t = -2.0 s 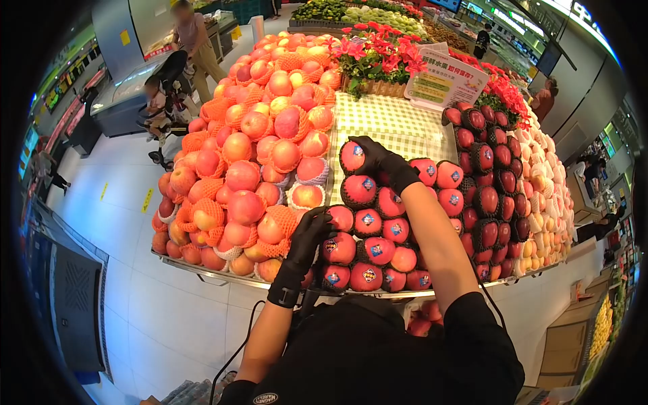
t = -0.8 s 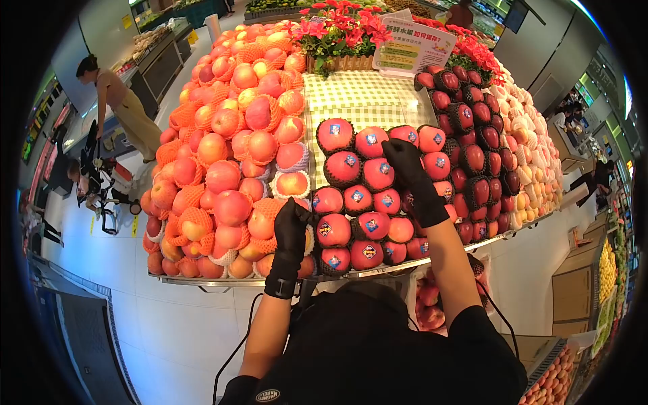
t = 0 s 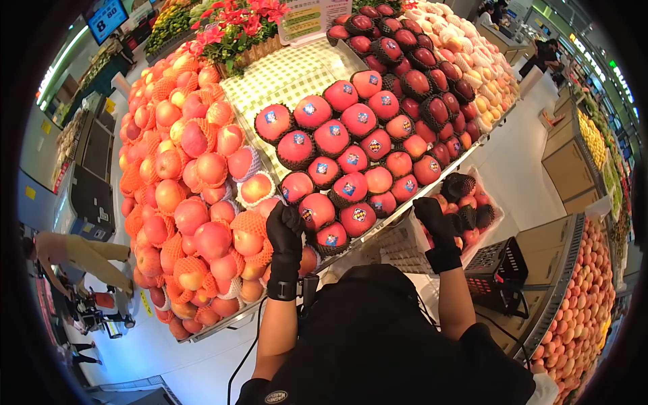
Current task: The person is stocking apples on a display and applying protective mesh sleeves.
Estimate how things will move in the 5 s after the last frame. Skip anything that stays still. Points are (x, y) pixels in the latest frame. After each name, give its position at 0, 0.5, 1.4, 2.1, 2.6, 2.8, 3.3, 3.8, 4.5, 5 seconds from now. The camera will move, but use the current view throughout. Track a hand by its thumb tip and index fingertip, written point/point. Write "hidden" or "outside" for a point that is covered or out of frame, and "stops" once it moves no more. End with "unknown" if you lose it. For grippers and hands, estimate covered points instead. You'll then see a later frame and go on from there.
black foam mesh sleeve: (458, 186) (458, 186) (458, 186) (465, 183) (466, 167) (455, 165) (436, 176) (438, 182) (423, 176) (405, 174)
black foam mesh sleeve: hidden hidden hidden hidden hidden hidden hidden (467, 182) (452, 186) (452, 186)
left hand: (278, 201)/(281, 221) (297, 202)/(300, 219) (348, 172)/(358, 189) (399, 170)/(397, 166) (443, 161)/(438, 157) (452, 173)/(444, 159) (438, 169)/(434, 165) (441, 185)/(443, 172) (430, 187)/(427, 170) (414, 186)/(409, 169)
right hand: (415, 203)/(416, 211) (423, 235)/(423, 239) (467, 204)/(467, 204) (486, 182)/(486, 181) (489, 161)/(488, 159) (482, 157)/(481, 155) (468, 170)/(467, 171) (487, 181)/(482, 180) (446, 204)/(451, 196) (433, 213)/(444, 195)

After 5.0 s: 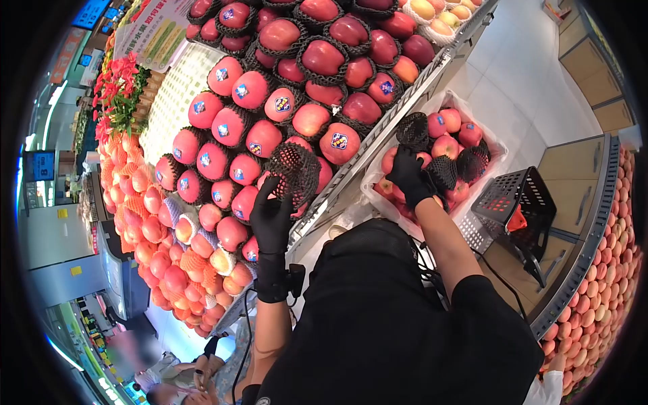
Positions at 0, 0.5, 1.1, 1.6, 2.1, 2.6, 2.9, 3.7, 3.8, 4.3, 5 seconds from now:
large red apple with blue sticker: (394, 161) (393, 155) (411, 128) (368, 104) (278, 138) (216, 213) (205, 221) (175, 233) (176, 232) (183, 228) (163, 241)
black foam mesh sleeve: (293, 173) (288, 176) (266, 175) (238, 185) (203, 180) (195, 196) (186, 204) (184, 223) (177, 226) (171, 223) (157, 238)
left hand: (289, 198)/(276, 179) (273, 198)/(270, 182) (255, 199)/(253, 186) (229, 213)/(231, 202) (202, 221)/(208, 205) (193, 232)/(204, 211) (169, 241)/(192, 218) (165, 245)/(185, 228) (158, 250)/(175, 230) (166, 252)/(179, 231) (152, 269)/(158, 243)
right hand: (389, 176)/(400, 150) (388, 169)/(399, 137) (408, 146)/(411, 108) (366, 126)/(365, 90) (263, 175)/(264, 119) (203, 257)/(187, 202) (200, 257)/(190, 206) (174, 274)/(155, 228) (174, 269)/(155, 228) (182, 267)/(152, 224) (156, 272)/(137, 254)

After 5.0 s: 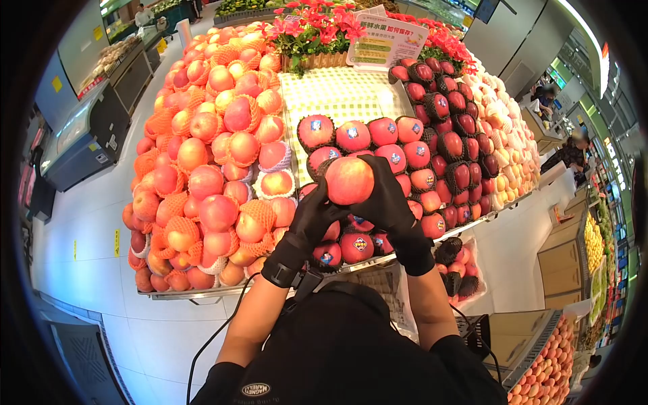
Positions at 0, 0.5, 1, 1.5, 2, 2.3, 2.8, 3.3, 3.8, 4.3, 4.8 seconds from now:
large red apple with blue sticker: (349, 180) (334, 174) (340, 180) (335, 180) (333, 186) (331, 183) (331, 182) (335, 178) (352, 182) (369, 194) (348, 192)
black foam mesh sleeve: (325, 168) (336, 149) (326, 151) (315, 145) (303, 138) (303, 137) (301, 158) (300, 177) (302, 160) (310, 150) (336, 166)
left hand: (332, 188)/(344, 176) (306, 175)/(331, 169) (336, 206)/(330, 174) (312, 182)/(334, 175) (323, 214)/(309, 157) (316, 203)/(307, 161) (301, 177)/(320, 174) (309, 180)/(321, 180) (294, 174)/(308, 178) (302, 175)/(300, 174) (325, 191)/(326, 169)
right hand: (347, 196)/(354, 162) (335, 205)/(350, 148) (337, 204)/(349, 158) (340, 208)/(357, 155) (347, 214)/(356, 163) (343, 211)/(352, 163) (362, 179)/(349, 176) (359, 178)/(338, 169) (359, 199)/(354, 182) (385, 198)/(375, 183) (357, 196)/(355, 175)

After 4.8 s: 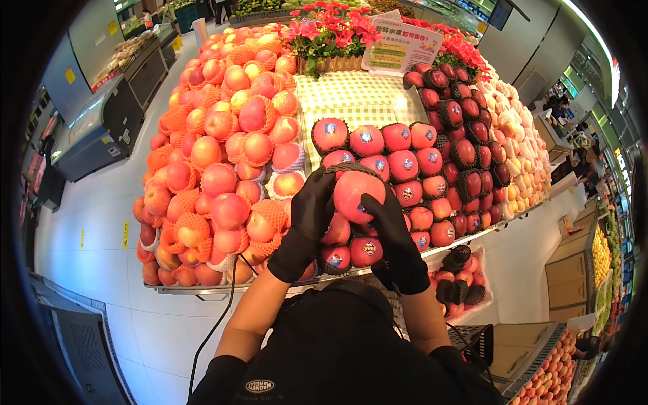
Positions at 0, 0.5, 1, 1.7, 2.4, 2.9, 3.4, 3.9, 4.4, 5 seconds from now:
large red apple with blue sticker: (359, 196) (368, 193) (361, 193) (326, 193) (321, 196) (320, 191) (315, 187) (316, 191) (323, 196) (332, 203)
black foam mesh sleeve: (349, 170) (353, 167) (344, 177) (351, 190) (329, 181) (327, 178) (320, 180) (320, 182) (324, 186) (330, 189)
left hand: (337, 194)/(339, 173) (339, 194)/(334, 170) (339, 200)/(329, 172) (311, 200)/(324, 184) (310, 203)/(319, 186) (308, 198)/(321, 187) (305, 194)/(318, 183) (319, 202)/(312, 173) (329, 208)/(320, 180) (342, 228)/(317, 178)
right hand: (369, 201)/(367, 179) (371, 200)/(376, 177) (366, 207)/(375, 175) (355, 194)/(360, 185) (352, 196)/(356, 192) (345, 197)/(355, 194) (337, 205)/(345, 213) (350, 194)/(356, 199) (351, 191)/(354, 184) (371, 198)/(357, 178)

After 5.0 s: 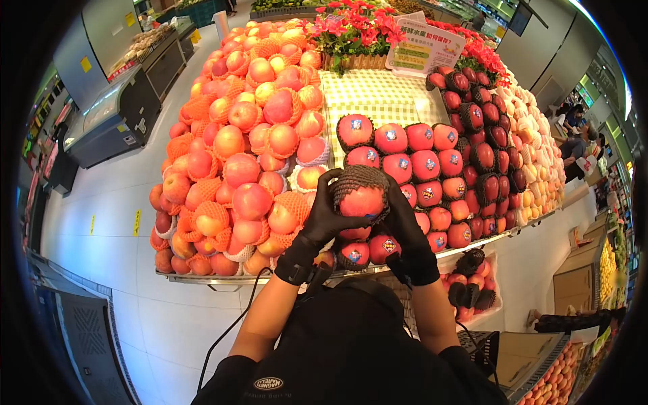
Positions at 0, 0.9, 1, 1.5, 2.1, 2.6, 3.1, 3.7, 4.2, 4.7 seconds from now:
large red apple with blue sticker: (361, 196) (363, 203) (362, 203) (363, 202) (347, 190) (354, 187) (390, 143) (420, 93) (377, 107) (369, 110)
black foam mesh sleeve: (360, 182) (365, 186) (364, 186) (361, 187) (347, 187) (352, 185) (384, 144) (416, 95) (374, 108) (366, 110)
left hand: (369, 222)/(346, 171) (342, 186)/(341, 179) (342, 185)/(342, 181) (324, 183)/(328, 168) (337, 185)/(340, 173) (353, 182)/(349, 169) (335, 175)/(334, 166) (328, 179)/(327, 169) (339, 189)/(332, 175) (344, 193)/(337, 180)
right hand: (402, 192)/(388, 173) (373, 206)/(368, 183) (368, 204)/(367, 182) (378, 203)/(369, 184) (367, 206)/(372, 177) (356, 211)/(359, 156) (390, 164)/(391, 116) (417, 105)/(419, 74) (381, 122)/(370, 88) (376, 131)/(363, 93)

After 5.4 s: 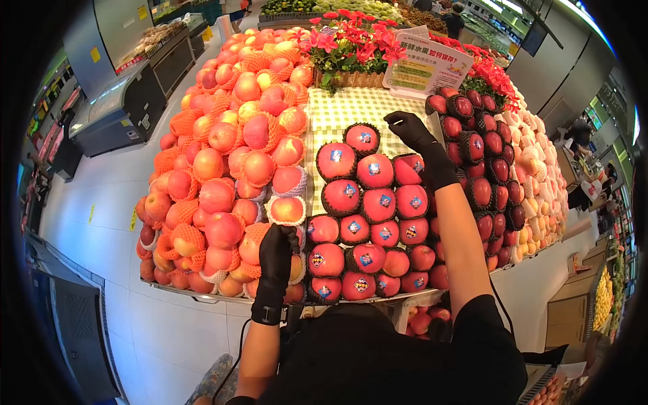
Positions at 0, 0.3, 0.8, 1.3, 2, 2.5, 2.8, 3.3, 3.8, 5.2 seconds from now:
black foam mesh sleeve: (436, 329) (436, 329) (436, 329) (436, 329) (436, 329) (436, 329) (436, 329) (436, 329) (437, 327) (421, 309)
left hand: (278, 223)/(289, 234) (267, 227)/(266, 246) (264, 229)/(263, 247) (265, 236)/(262, 256) (281, 233)/(298, 256) (307, 248)/(320, 267) (327, 257)/(335, 279) (364, 273)/(367, 292) (377, 278)/(381, 297) (422, 312)/(421, 310)
right hand: (388, 127)/(386, 120) (414, 152)/(416, 165) (422, 251)/(421, 260) (422, 283)/(421, 284) (446, 297)/(442, 305) (458, 309)/(460, 304) (462, 315)/(459, 312) (460, 324)/(458, 325) (443, 322)/(445, 321) (453, 325)/(450, 324)

